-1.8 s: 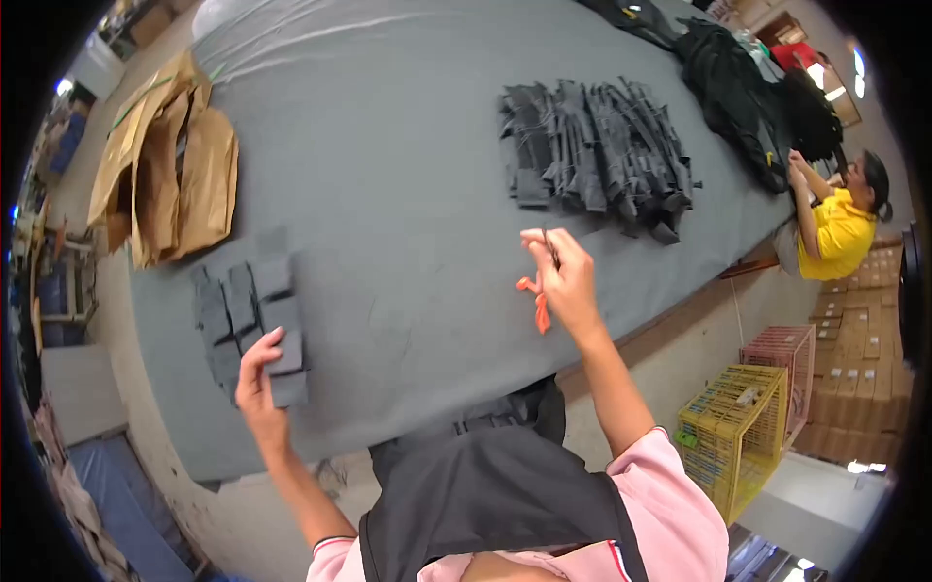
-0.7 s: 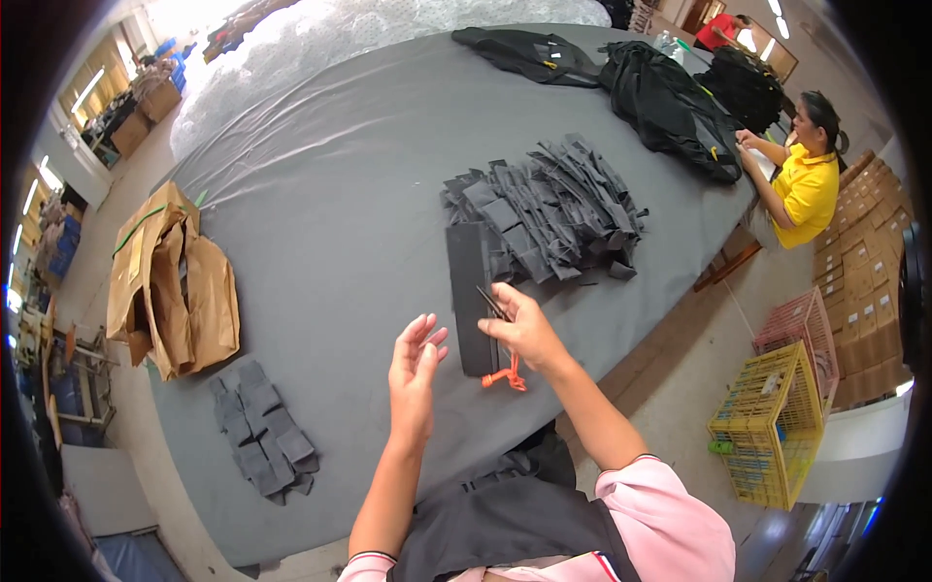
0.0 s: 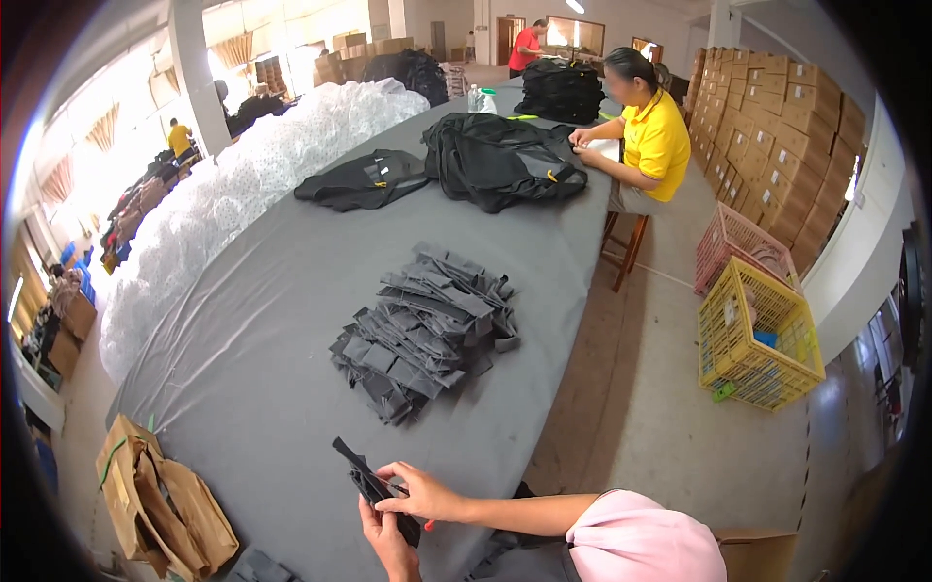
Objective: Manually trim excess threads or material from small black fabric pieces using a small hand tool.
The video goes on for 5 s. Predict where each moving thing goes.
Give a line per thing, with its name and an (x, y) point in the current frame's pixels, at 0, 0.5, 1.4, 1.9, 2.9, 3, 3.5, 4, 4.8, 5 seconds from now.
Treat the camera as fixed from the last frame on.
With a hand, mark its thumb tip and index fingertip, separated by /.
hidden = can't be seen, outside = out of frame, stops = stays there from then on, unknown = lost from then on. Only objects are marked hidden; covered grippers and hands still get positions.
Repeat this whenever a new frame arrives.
black thread snips with orange cord: (396, 490) (394, 491) (408, 508) (404, 528) (407, 542) (408, 542) (405, 544) (406, 548) (406, 569) (407, 575)
black fabric strip with loops: (374, 490) (377, 496) (402, 546) (407, 555) (411, 555) (411, 555) (410, 557) (411, 559) outside outside
left hand: (386, 500)/(372, 483) (385, 514)/(361, 495) (358, 527)/(387, 538) (364, 531)/(397, 539) (375, 534)/(397, 551) (376, 533)/(396, 552) (375, 536)/(394, 558) (372, 537)/(394, 557) (390, 547)/(416, 559) (402, 547)/(426, 560)
right hand: (378, 499)/(375, 476) (396, 495)/(376, 478) (403, 518)/(393, 499) (426, 524)/(394, 522) (425, 537)/(403, 534) (425, 538)/(401, 534) (428, 539)/(400, 536) (422, 543)/(403, 539) (422, 552)/(407, 555) (418, 559)/(411, 561)

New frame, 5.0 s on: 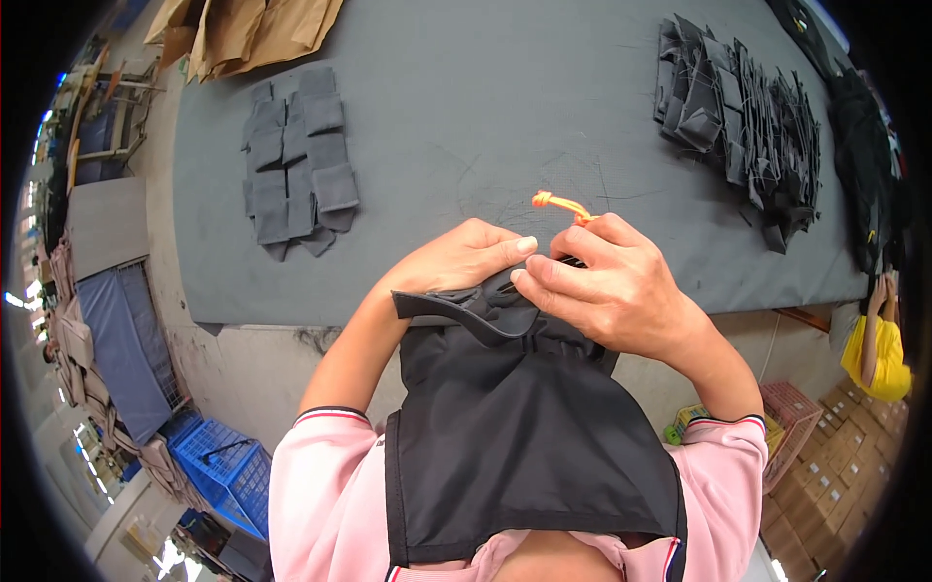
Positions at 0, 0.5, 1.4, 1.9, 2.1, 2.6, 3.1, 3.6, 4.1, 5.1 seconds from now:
black thread snips with orange cord: (511, 285) (510, 296) (507, 311) (523, 307) (522, 307) (518, 308) (516, 308) (518, 299) (602, 262) (560, 263)
black fabric strip with loops: (479, 307) (482, 313) (487, 322) (492, 323) (491, 323) (490, 324) (491, 326) (492, 318) (550, 216) (534, 213)
left hand: (533, 240)/(524, 277) (540, 252)/(535, 286) (556, 266)/(551, 300) (558, 272)/(550, 304) (557, 275)/(551, 306) (556, 276)/(545, 306) (560, 277)/(540, 309) (559, 265)/(547, 302) (533, 257)/(531, 207) (534, 267)/(517, 211)
right hand: (549, 284)/(544, 280) (549, 298)/(537, 287) (545, 310)/(529, 300) (558, 302)/(554, 298) (559, 308)/(546, 298) (558, 311)/(539, 297) (560, 311)/(540, 297) (563, 299)/(546, 282) (570, 247)/(573, 239) (578, 274)/(585, 262)

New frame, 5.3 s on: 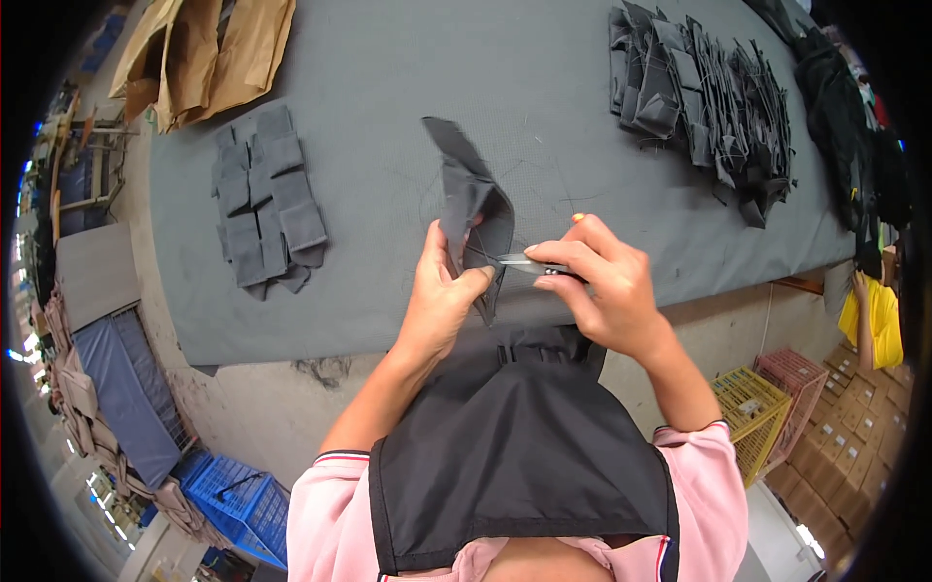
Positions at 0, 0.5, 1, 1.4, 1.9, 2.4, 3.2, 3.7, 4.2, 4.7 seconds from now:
black thread snips with orange cord: (536, 266) (535, 262) (522, 278) (518, 278) (509, 312) (507, 314) (567, 271) (540, 284) (491, 289) (493, 291)
left hand: (489, 274)/(470, 213) (463, 227)/(499, 210) (442, 221)/(500, 199) (433, 218)/(494, 198) (427, 207)/(484, 204) (427, 207)/(487, 205) (435, 224)/(476, 220) (453, 228)/(480, 206) (464, 234)/(497, 217) (456, 230)/(481, 209)
right hand: (544, 280)/(543, 262) (515, 270)/(524, 247) (510, 286)/(513, 258) (510, 280)/(515, 259) (510, 321)/(512, 299) (514, 320)/(516, 302) (545, 273)/(555, 251) (530, 290)/(537, 268) (493, 296)/(498, 273) (496, 301)/(505, 277)

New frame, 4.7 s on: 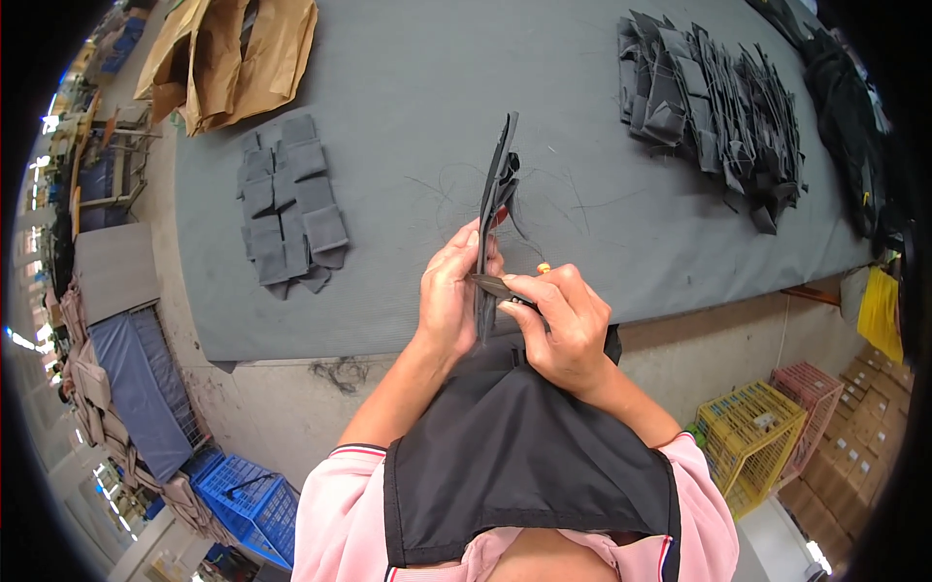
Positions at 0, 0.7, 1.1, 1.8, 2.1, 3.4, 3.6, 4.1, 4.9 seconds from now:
black thread snips with orange cord: (505, 291) (525, 296) (553, 235) (565, 247) (542, 243) (587, 222) (571, 226) (565, 244) (579, 260)
black fabric strip with loops: (492, 226) (487, 247) (493, 246) (497, 254) (501, 260) (501, 276) (498, 282) (494, 298) (516, 281)
left hand: (472, 233)/(497, 215) (482, 233)/(505, 230) (500, 248)/(507, 237) (503, 254)/(508, 245) (508, 261)/(512, 250) (489, 228)/(512, 195) (493, 235)/(519, 208) (501, 257)/(521, 239) (518, 289)/(521, 272)
right hand: (508, 302)/(517, 278) (507, 305)/(512, 269) (551, 246)/(555, 217) (554, 250)/(555, 229) (540, 248)/(541, 228) (573, 225)/(582, 194) (581, 231)/(573, 201) (577, 250)/(565, 224) (556, 264)/(559, 262)

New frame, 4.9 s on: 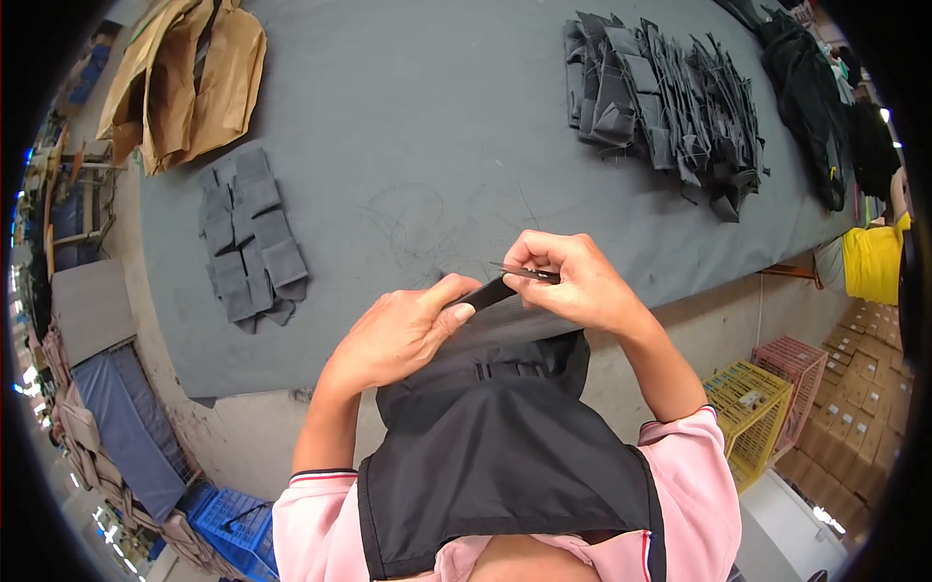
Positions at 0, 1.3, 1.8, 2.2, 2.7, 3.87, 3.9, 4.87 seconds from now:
black thread snips with orange cord: (530, 274) (564, 240) (540, 272) (555, 265) (543, 217) (493, 272) (492, 272) (499, 267)
black fabric strip with loops: (469, 301) (452, 297) (459, 286) (450, 285) (480, 285) (465, 292) (464, 291) (472, 290)
left hand: (472, 309)/(474, 291) (472, 302)/(462, 267) (474, 292)/(461, 244) (473, 286)/(462, 235) (393, 274)/(412, 241) (472, 288)/(477, 254) (473, 288)/(476, 251) (483, 293)/(483, 255)
right hand: (507, 281)/(510, 278) (531, 250)/(521, 250) (531, 281)/(544, 260) (531, 270)/(548, 248) (515, 225)/(523, 238) (503, 282)/(503, 259) stops

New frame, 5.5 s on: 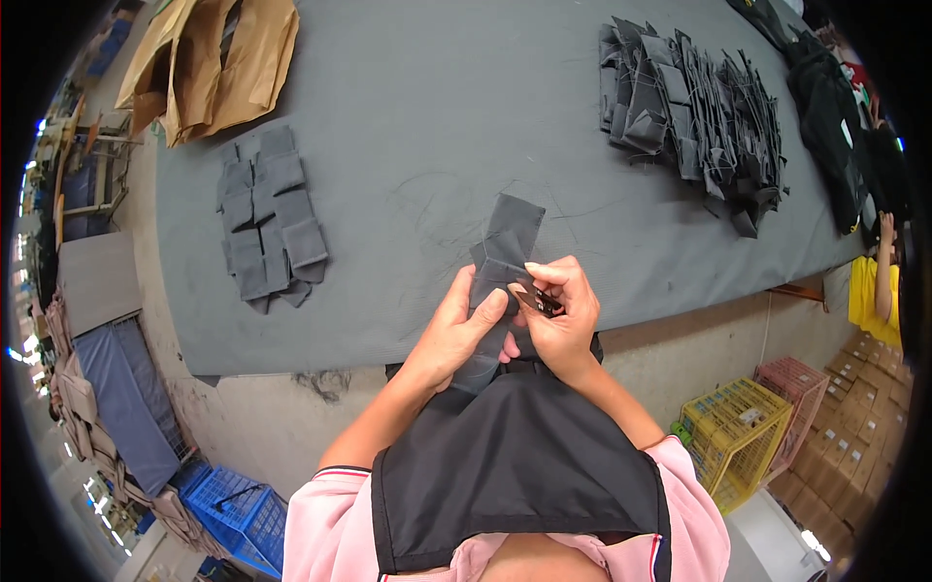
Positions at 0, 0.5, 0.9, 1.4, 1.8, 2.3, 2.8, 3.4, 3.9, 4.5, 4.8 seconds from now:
black thread snips with orange cord: (536, 298) (533, 290) (529, 296) (515, 301) (515, 304) (515, 307) (552, 281) (532, 294) (510, 288) (515, 287) (522, 288)
black fabric strip with loops: (497, 284) (494, 287) (494, 294) (498, 302) (498, 292) (496, 294) (471, 269) (469, 269) (471, 261) (474, 266) (479, 273)
left hand: (503, 287)/(500, 279) (504, 291)/(497, 279) (503, 297)/(503, 290) (507, 310)/(505, 302) (508, 311)/(496, 293) (498, 313)/(474, 277) (476, 278)/(466, 258) (469, 263)/(479, 263) (468, 263)/(480, 244) (466, 266)/(479, 256) (469, 273)/(485, 264)
right hand: (515, 287)/(529, 271) (520, 285)/(513, 272) (538, 307)/(533, 280) (529, 310)/(525, 288) (532, 313)/(524, 292) (533, 316)/(527, 297) (543, 296)/(540, 276) (527, 304)/(529, 282) (526, 297)/(522, 278) (530, 295)/(528, 272) (538, 296)/(526, 276)

